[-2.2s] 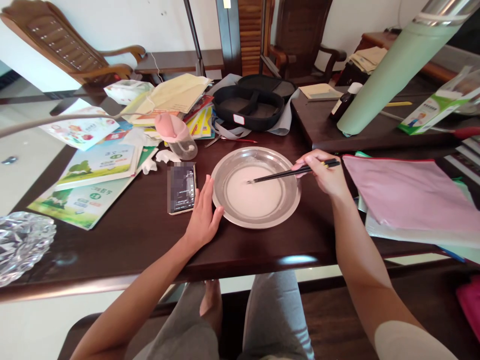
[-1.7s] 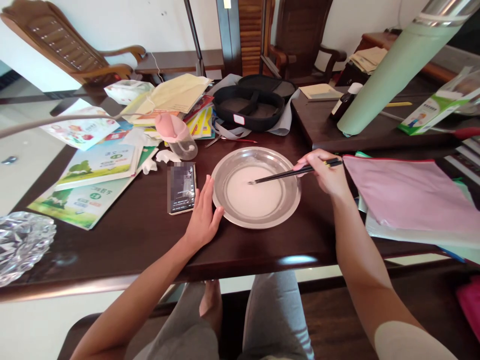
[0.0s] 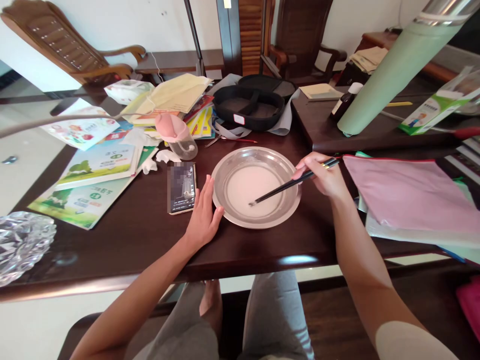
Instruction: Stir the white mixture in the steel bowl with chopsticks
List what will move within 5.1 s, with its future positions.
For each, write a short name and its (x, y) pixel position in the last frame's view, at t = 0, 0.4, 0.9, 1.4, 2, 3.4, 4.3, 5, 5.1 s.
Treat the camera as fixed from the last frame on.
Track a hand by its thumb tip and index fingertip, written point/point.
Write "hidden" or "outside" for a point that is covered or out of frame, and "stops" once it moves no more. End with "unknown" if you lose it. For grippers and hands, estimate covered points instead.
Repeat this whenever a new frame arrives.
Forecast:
pair of black chopsticks: (295, 182) (301, 178) (300, 180) (296, 181) (286, 180) (286, 180) (286, 182) (306, 171) (304, 176)
right hand: (305, 158)/(298, 167) (311, 153)/(303, 163) (309, 154)/(302, 165) (305, 157)/(299, 167) (300, 161)/(293, 167) (300, 160)/(294, 167) (300, 161)/(294, 169) (318, 148)/(309, 160) (313, 151)/(305, 163)

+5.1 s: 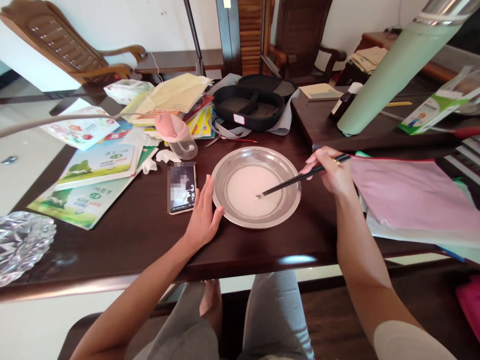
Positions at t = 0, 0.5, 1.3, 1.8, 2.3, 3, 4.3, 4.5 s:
pair of black chopsticks: (304, 176) (300, 178) (304, 169) (306, 169) (307, 174) (287, 175) (286, 180) (299, 167)
right hand: (313, 151)/(305, 163) (310, 153)/(303, 164) (317, 148)/(308, 159) (317, 148)/(308, 159) (317, 148)/(308, 160) (299, 160)/(293, 166) (299, 161)/(293, 168) (311, 151)/(304, 160)

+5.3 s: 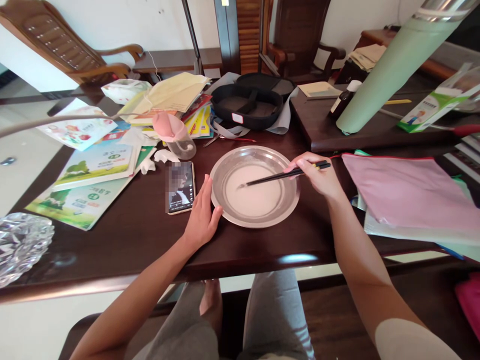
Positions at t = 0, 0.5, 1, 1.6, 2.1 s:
pair of black chopsticks: (285, 175) (288, 171) (294, 169) (303, 172) (296, 174)
right hand: (299, 158)/(293, 165) (300, 156)/(295, 164) (306, 152)/(300, 161) (311, 150)/(305, 160) (306, 153)/(301, 162)

